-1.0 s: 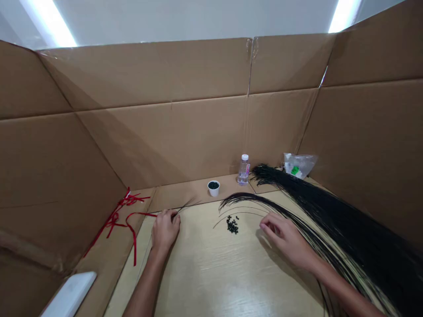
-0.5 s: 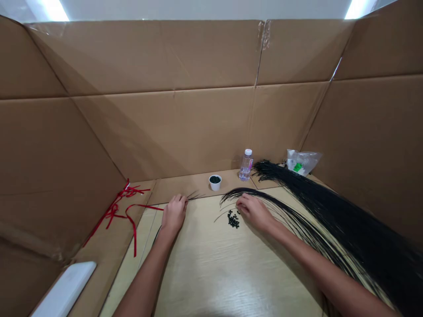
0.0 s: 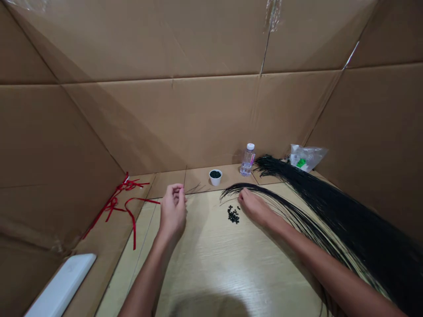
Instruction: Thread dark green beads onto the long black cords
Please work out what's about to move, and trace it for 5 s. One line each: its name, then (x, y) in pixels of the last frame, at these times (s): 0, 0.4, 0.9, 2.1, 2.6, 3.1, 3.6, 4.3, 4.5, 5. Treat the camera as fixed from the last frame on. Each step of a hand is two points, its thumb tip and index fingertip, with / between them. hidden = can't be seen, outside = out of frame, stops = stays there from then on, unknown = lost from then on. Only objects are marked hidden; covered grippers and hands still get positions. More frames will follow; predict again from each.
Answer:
single thin black cord: hidden (281, 230) (277, 253) (264, 280) (265, 283) (266, 288) (269, 286) (271, 272) (270, 246) hidden
small bunch of black cords: (168, 220) (181, 237) (181, 240) (193, 242) (193, 242) (189, 241) (188, 241) (190, 237) (176, 236) (172, 236)
left hand: (184, 190)/(183, 188) (214, 209)/(212, 211) (216, 211)/(213, 209) (240, 223)/(239, 231) (241, 225)/(239, 228) (227, 214)/(226, 216) (225, 213)/(226, 212) (214, 218)/(216, 221) (201, 213)/(202, 218) (196, 212)/(197, 216)
right hand: (243, 198)/(241, 202) (242, 206)/(244, 209) (229, 230)/(232, 233) (233, 215)/(230, 220) (234, 216)/(232, 220) (232, 222)/(229, 227) (238, 216)/(236, 222) (252, 209)/(250, 215) (273, 202)/(270, 209) unknown

